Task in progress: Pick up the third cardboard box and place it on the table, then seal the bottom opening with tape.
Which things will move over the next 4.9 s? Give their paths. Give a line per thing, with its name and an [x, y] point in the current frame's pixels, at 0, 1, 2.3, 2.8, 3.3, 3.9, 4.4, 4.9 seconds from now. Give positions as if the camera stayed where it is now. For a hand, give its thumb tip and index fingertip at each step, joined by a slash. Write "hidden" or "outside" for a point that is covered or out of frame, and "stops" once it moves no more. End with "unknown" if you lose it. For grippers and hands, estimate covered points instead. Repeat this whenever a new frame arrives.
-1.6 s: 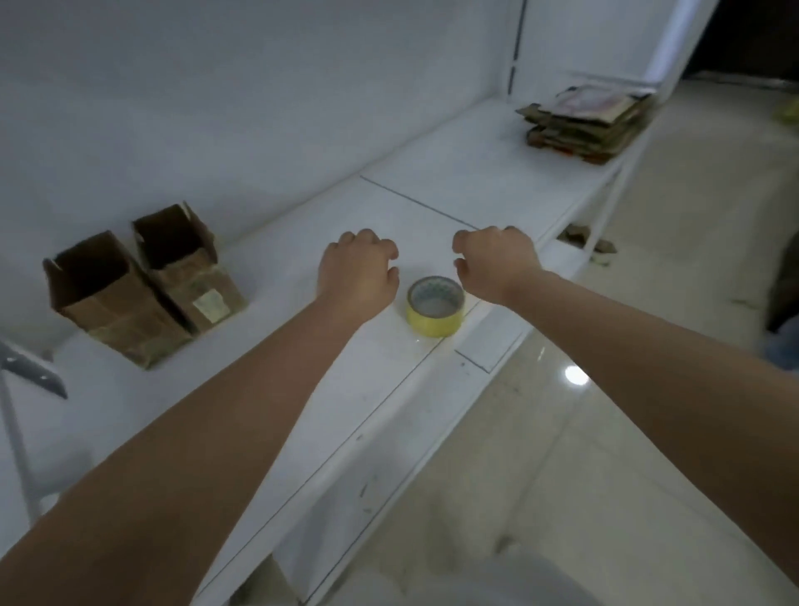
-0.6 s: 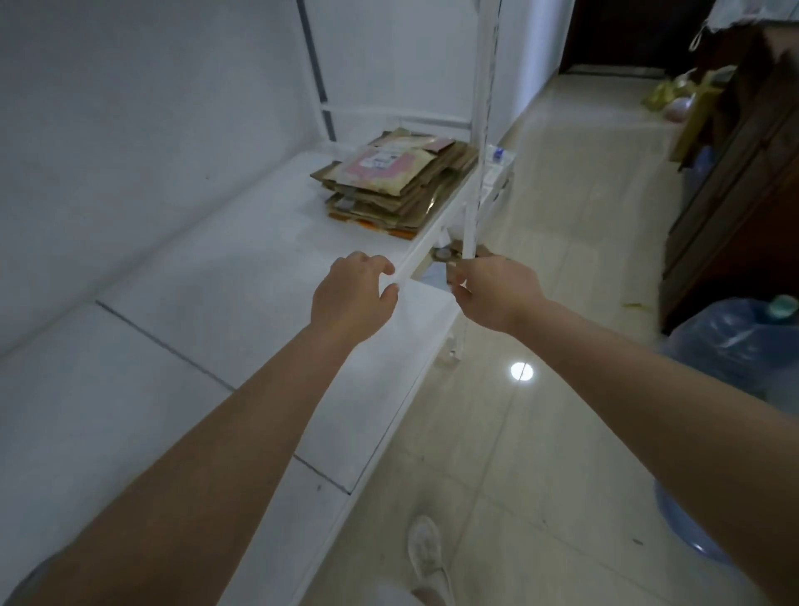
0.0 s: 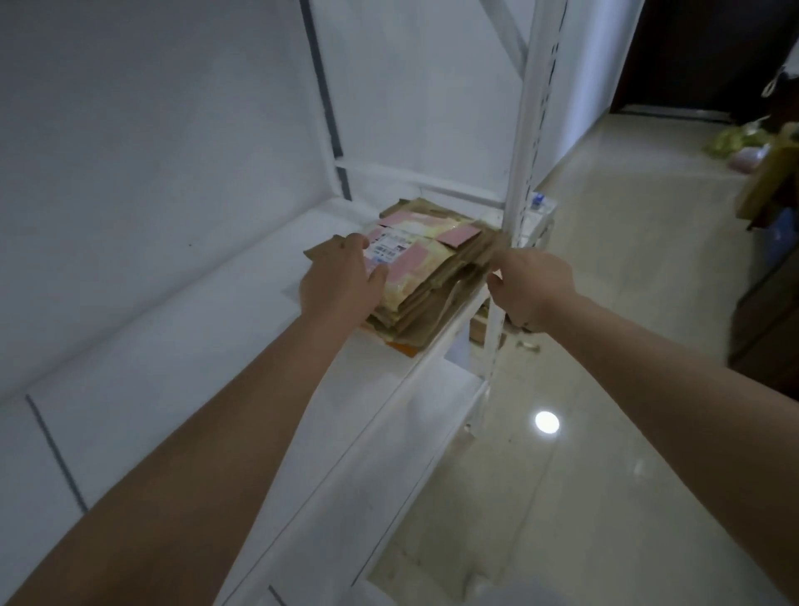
pink cardboard box: [412, 247] [392, 241] outside outside hidden hidden hidden hidden
left hand: [384, 261]/[363, 240] [386, 299]/[326, 272] outside unknown
right hand: [492, 266]/[495, 267] [423, 194]/[444, 199] outside/[19, 568] outside outside unknown

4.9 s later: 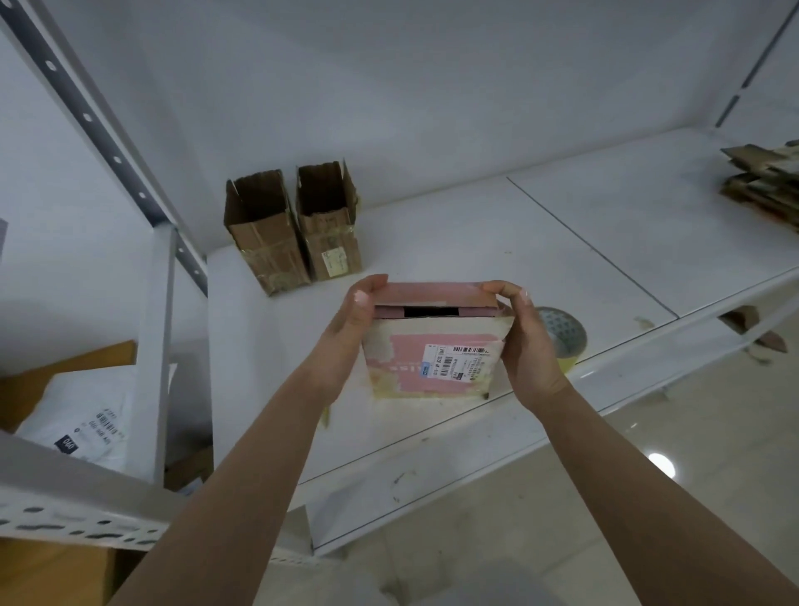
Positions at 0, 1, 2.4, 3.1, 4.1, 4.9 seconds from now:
yellowish tape roll: [559, 337] [542, 347] [456, 285] [480, 292] [450, 289] [449, 289]
left hand: [365, 281]/[393, 282] [452, 299]/[446, 267] [399, 251]/[416, 236] [350, 251]/[384, 248] [361, 301]/[391, 318] [463, 356]/[416, 258]
right hand: [510, 282]/[480, 289] [531, 311]/[522, 297] [431, 280]/[469, 294] [423, 246]/[449, 271] [419, 216]/[448, 252] [418, 219]/[447, 255]

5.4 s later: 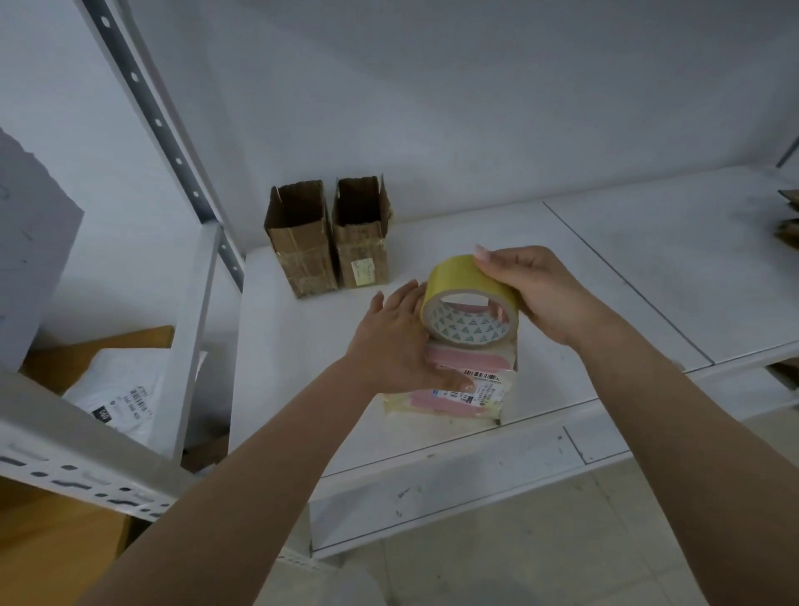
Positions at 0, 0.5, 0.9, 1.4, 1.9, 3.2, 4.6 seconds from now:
pink cardboard box: [447, 369] [455, 367] [449, 362] [451, 361] [446, 358] [421, 351] [432, 353]
yellowish tape roll: [469, 304] [533, 317] [520, 315] [594, 385] [540, 398] [517, 401] [540, 435]
yellow utility knife: hidden hidden [349, 370] [349, 370] hidden [494, 297] [518, 325]
left hand: [470, 381]/[442, 282] [496, 384]/[461, 272] [507, 390]/[493, 292] [504, 391]/[485, 284] [462, 273]/[444, 235] [493, 290]/[477, 321] [501, 312]/[484, 326]
right hand: [469, 251]/[477, 289] [487, 259]/[534, 284] [494, 247]/[528, 291] [542, 340]/[566, 365] [504, 347]/[518, 375] [510, 372]/[503, 378] [517, 367]/[508, 386]

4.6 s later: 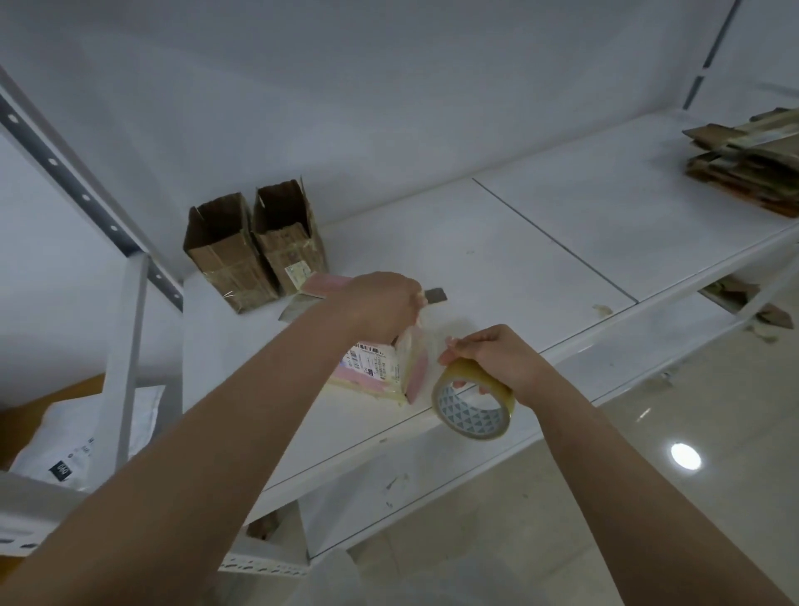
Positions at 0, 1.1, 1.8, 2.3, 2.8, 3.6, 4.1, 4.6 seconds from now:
pink cardboard box: [362, 342] [370, 328] [359, 328] [359, 328] [359, 328] [359, 328] [359, 328] [354, 332]
yellowish tape roll: [473, 400] [475, 390] [460, 378] [434, 346] [476, 329] [446, 362] [424, 372] [430, 388]
yellow utility knife: [422, 300] [403, 321] [380, 302] [311, 294] [243, 347] [315, 370] [247, 320] [362, 284]
left hand: [415, 291]/[405, 308] [393, 358]/[413, 304] [442, 308]/[404, 335] [355, 286]/[339, 319] [282, 323]/[284, 354] [329, 343]/[340, 387] [274, 296]/[283, 327] [376, 275]/[374, 318]
right hand: [443, 341]/[439, 360] [459, 330]/[449, 350] [425, 307]/[425, 338] [427, 309]/[410, 286] [427, 289]/[447, 282] [400, 327]/[411, 322] [392, 315]/[404, 321] [405, 357]/[403, 339]

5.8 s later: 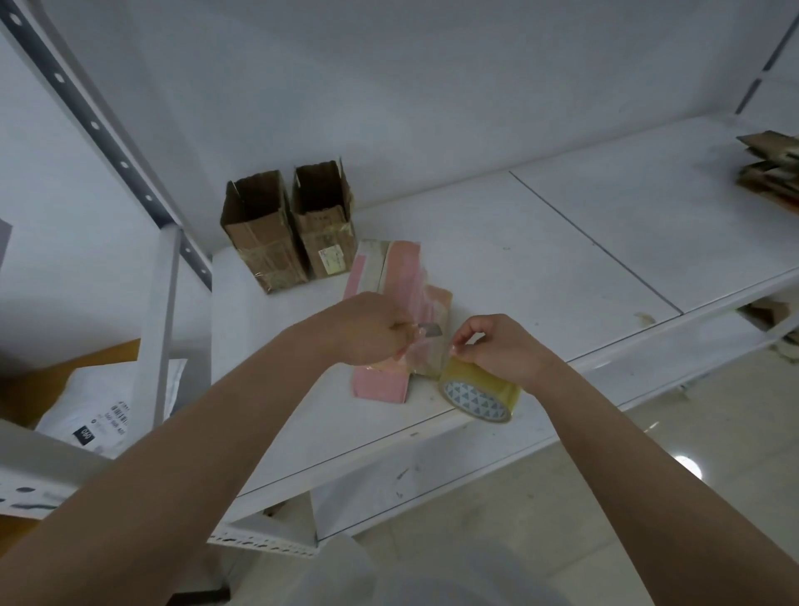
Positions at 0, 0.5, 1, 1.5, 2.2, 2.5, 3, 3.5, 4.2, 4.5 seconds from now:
pink cardboard box: [393, 319] [393, 319] [397, 321] [395, 318] [395, 317] [403, 321] [393, 309] [418, 342] [395, 318] [394, 317]
yellowish tape roll: [479, 387] [479, 397] [476, 404] [515, 393] [515, 381] [525, 359] [530, 348] [522, 343] [501, 344] [493, 343]
yellow utility knife: [417, 332] [431, 348] [398, 300] [418, 294] [405, 270] [412, 270] [443, 270] [444, 322] [376, 279] [401, 265]
left hand: [419, 321]/[391, 353] [417, 338]/[402, 355] [406, 329]/[391, 328] [398, 332]/[393, 296] [404, 284]/[385, 252] [410, 300]/[411, 267] [457, 282]/[412, 261] [453, 341]/[448, 294] [397, 294]/[394, 258] [413, 258]/[422, 281]
right hand: [450, 346]/[450, 348] [453, 348]/[456, 354] [456, 355]/[457, 359] [498, 345]/[499, 350] [498, 331]/[499, 334] [513, 306]/[516, 311] [525, 296]/[525, 302] [516, 293]/[519, 299] [482, 290]/[486, 296] [472, 285]/[474, 292]

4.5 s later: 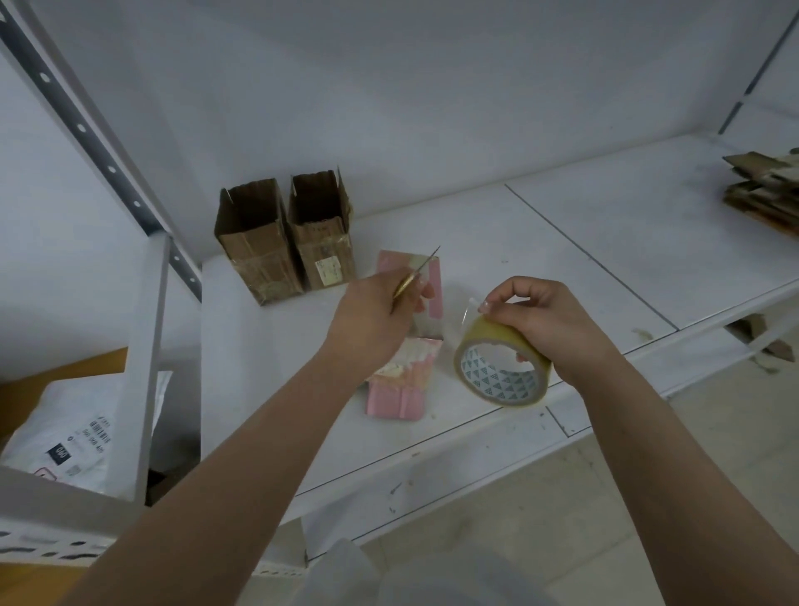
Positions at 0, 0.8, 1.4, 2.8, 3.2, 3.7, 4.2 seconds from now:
pink cardboard box: [404, 337] [404, 337] [404, 337] [399, 336] [404, 339] [426, 334] [426, 334]
yellowish tape roll: [502, 362] [530, 362] [497, 381] [474, 385] [522, 389] [522, 402] [514, 416]
yellow utility knife: [408, 281] [306, 291] [302, 329] [425, 293] [421, 291] [460, 345] [433, 309]
left hand: [421, 275]/[429, 298] [337, 286]/[334, 318] [333, 322]/[329, 352] [431, 286]/[421, 324] [428, 288]/[418, 321] [470, 332]/[440, 354] [457, 339]/[437, 338]
right hand: [481, 303]/[483, 310] [484, 314]/[497, 301] [451, 334]/[475, 333] [456, 346]/[452, 349] [468, 358]/[481, 346] [486, 352]/[492, 358] [485, 363]/[492, 373]

